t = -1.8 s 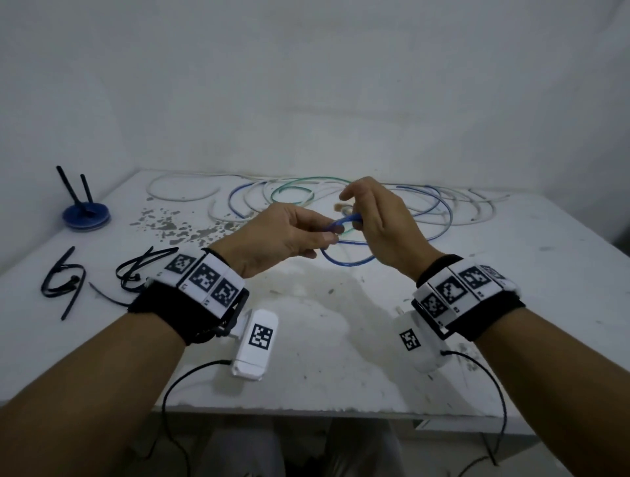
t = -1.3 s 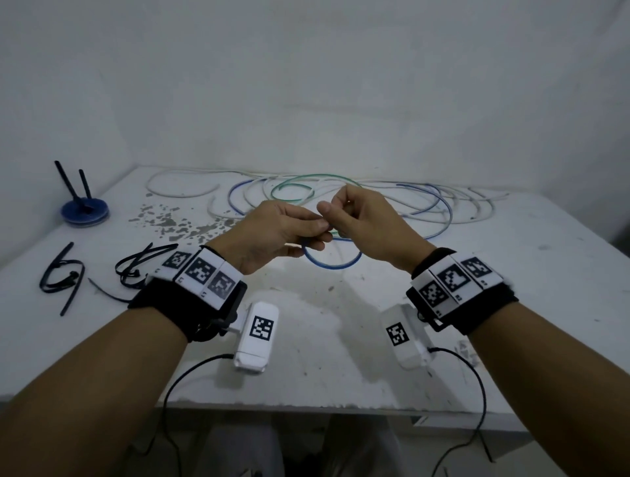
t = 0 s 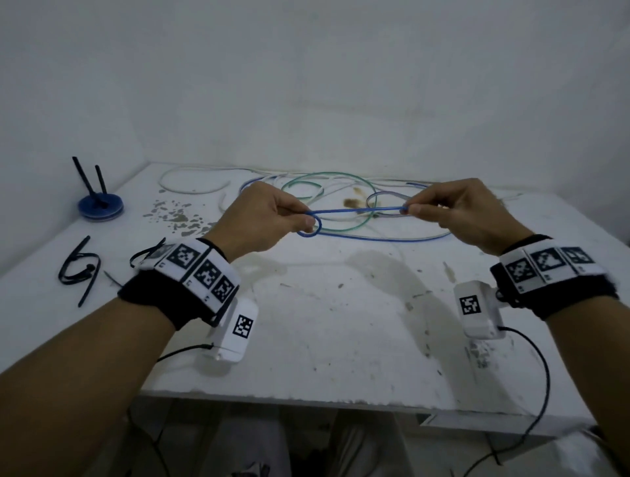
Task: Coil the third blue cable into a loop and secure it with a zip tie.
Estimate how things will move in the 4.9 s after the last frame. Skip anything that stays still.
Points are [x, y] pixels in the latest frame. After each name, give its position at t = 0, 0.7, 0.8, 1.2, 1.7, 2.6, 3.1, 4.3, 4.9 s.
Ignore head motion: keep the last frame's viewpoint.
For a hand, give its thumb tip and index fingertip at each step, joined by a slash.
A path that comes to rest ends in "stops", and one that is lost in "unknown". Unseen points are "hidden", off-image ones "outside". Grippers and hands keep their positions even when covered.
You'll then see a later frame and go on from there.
blue cable: [330, 213] [342, 226] [349, 212] [350, 194] [335, 182] [333, 160] [336, 154] [346, 153] [343, 147]
left hand: [313, 222]/[313, 218] [340, 226]/[342, 224] [352, 212]/[353, 207] [351, 202]/[354, 192] [335, 193]/[341, 186] [324, 164]/[330, 165] [331, 150]/[336, 156] [340, 150]/[347, 154] [342, 151]/[343, 150]
right hand: [411, 210]/[406, 210] [358, 208]/[373, 230] [357, 204]/[368, 227] [361, 187]/[350, 208] [350, 169]/[342, 197] [350, 146]/[321, 173] [342, 138]/[333, 163] [356, 144]/[345, 161] [348, 141]/[340, 160]

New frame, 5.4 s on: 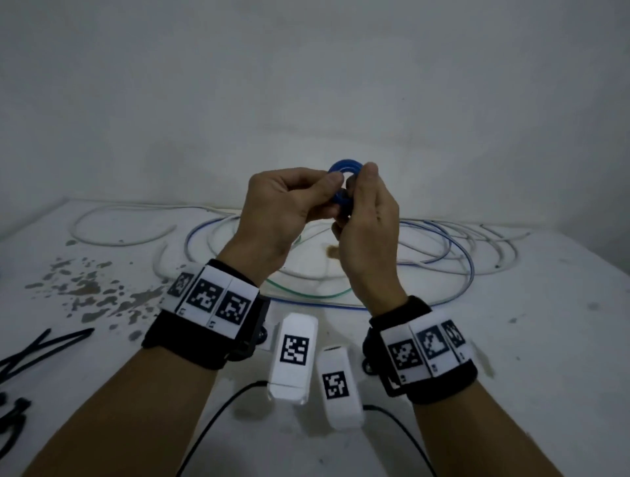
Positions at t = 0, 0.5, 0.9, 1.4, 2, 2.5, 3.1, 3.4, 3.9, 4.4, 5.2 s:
blue cable: [346, 178] [339, 176] [346, 171] [345, 177] [345, 175] [350, 156] [347, 165] [349, 178] [348, 177] [343, 177] [352, 175]
left hand: [335, 178]/[340, 183] [334, 175]/[337, 179] [339, 165]/[339, 170] [336, 177]/[340, 174] [335, 173]/[338, 175] [342, 161]/[347, 163] [341, 171]/[349, 173] [341, 170]/[346, 167] [342, 175]/[346, 172] [339, 170]/[341, 170] [353, 178]/[356, 177]
right hand: [364, 165]/[342, 201] [361, 154]/[337, 194] [366, 150]/[338, 190] [361, 145]/[338, 193] [354, 162]/[340, 190] [369, 143]/[345, 176] [371, 145]/[352, 185] [356, 151]/[343, 183] [362, 150]/[339, 183] [361, 149]/[333, 180] [366, 146]/[363, 189]

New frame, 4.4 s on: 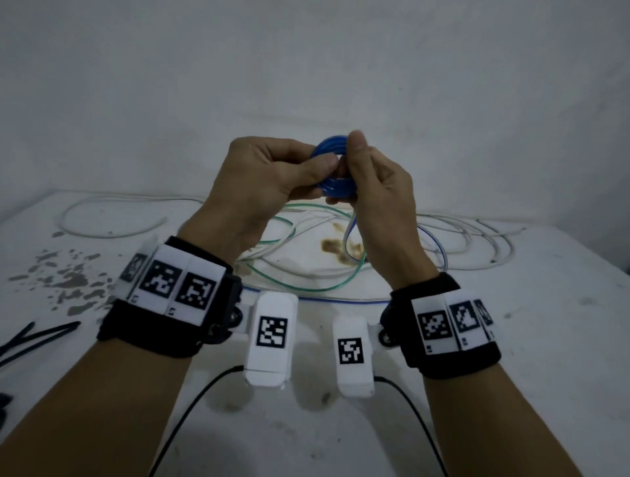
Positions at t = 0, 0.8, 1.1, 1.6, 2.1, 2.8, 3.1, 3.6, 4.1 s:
blue cable: [337, 166] [346, 164] [344, 146] [341, 148] [351, 145] [336, 177] [336, 152] [333, 150] [336, 147]
left hand: [333, 159]/[335, 159] [347, 166]/[350, 166] [340, 151]/[348, 149] [332, 146]/[338, 137] [344, 147]/[351, 151] [334, 161]/[337, 164] [327, 146]/[334, 151] [328, 146]/[336, 152] [334, 147]/[342, 153]
right hand: [355, 138]/[327, 169] [361, 133]/[357, 179] [369, 122]/[342, 155] [362, 122]/[339, 161] [375, 129]/[349, 164] [353, 147]/[344, 188] [363, 137]/[337, 166] [365, 136]/[331, 165] [364, 136]/[336, 169]

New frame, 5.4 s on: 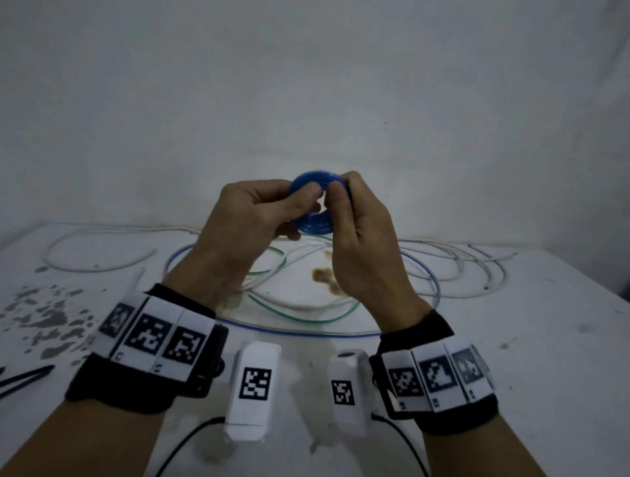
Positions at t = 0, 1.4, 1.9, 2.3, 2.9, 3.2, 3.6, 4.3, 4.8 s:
blue cable: [318, 202] [339, 185] [344, 161] [331, 182] [340, 188] [343, 187] [382, 179] [349, 192] [345, 200]
left hand: [313, 184]/[321, 186] [336, 180]/[343, 180] [338, 167]/[349, 172] [336, 170]/[337, 176] [339, 176]/[343, 184] [343, 178]/[348, 184] [359, 224]/[347, 252] [323, 171]/[323, 161] [323, 178]/[338, 165]
right hand: [335, 182]/[323, 201] [365, 156]/[349, 188] [363, 160]/[346, 164] [354, 166]/[347, 198] [376, 161]/[346, 194] [375, 158]/[340, 188] [415, 162]/[383, 189] [377, 171]/[355, 204] [366, 172]/[355, 207]

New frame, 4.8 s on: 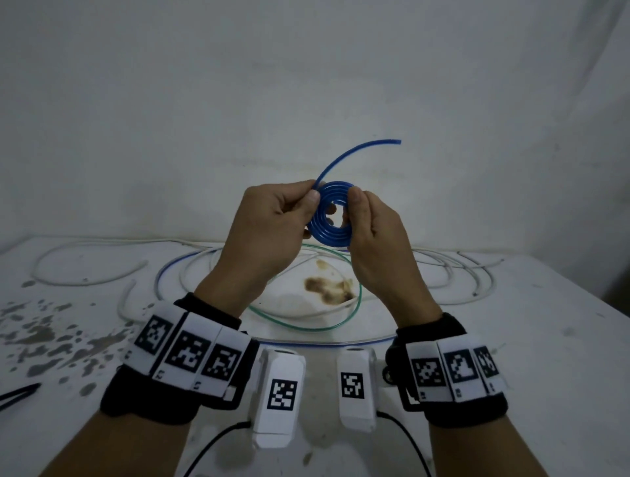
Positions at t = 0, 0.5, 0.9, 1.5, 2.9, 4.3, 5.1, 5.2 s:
blue cable: [335, 212] [325, 235] [322, 229] [311, 213] outside [117, 354] [162, 415] [165, 404]
black zip tie: hidden hidden hidden hidden outside [187, 323] [159, 416] [154, 404]
left hand: [313, 192]/[328, 179] [316, 218]/[329, 224] [315, 211]/[327, 219] [297, 196]/[310, 197] outside [82, 338]/[118, 306] [177, 337]/[195, 342] [157, 329]/[180, 334]
right hand: [355, 186]/[344, 220] [337, 204]/[336, 240] [341, 198]/[374, 154] [331, 203]/[333, 189] outside [118, 358]/[151, 365] [162, 412]/[227, 429] [163, 396]/[231, 450]

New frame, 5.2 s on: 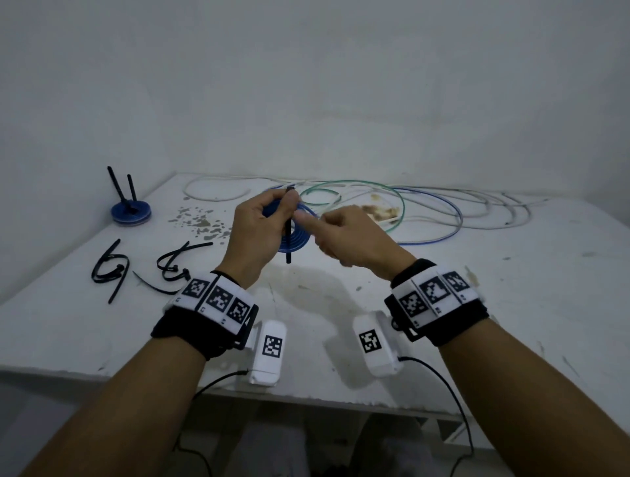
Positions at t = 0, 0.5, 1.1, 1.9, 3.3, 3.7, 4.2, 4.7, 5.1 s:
blue cable: [293, 227] [281, 231] [278, 252] [276, 251] [286, 261] [293, 258] [295, 258] [200, 233] [122, 202]
black zip tie: [288, 226] [288, 205] [289, 218] [293, 219] [298, 236] [313, 228] [308, 227] [222, 212] [122, 176]
left hand: [291, 190]/[299, 197] [273, 192]/[291, 206] [283, 207]/[297, 234] [281, 217]/[292, 229] [284, 228]/[298, 238] [289, 223]/[304, 229] [290, 225]/[306, 235] [180, 223]/[193, 222] [114, 200]/[114, 201]
right hand: [298, 214]/[324, 246] [307, 238]/[299, 238] [298, 221]/[294, 215] [293, 227]/[292, 225] [305, 211]/[303, 226] [328, 195]/[329, 212] [313, 195]/[318, 211] [233, 180]/[244, 199] [187, 218]/[207, 237]

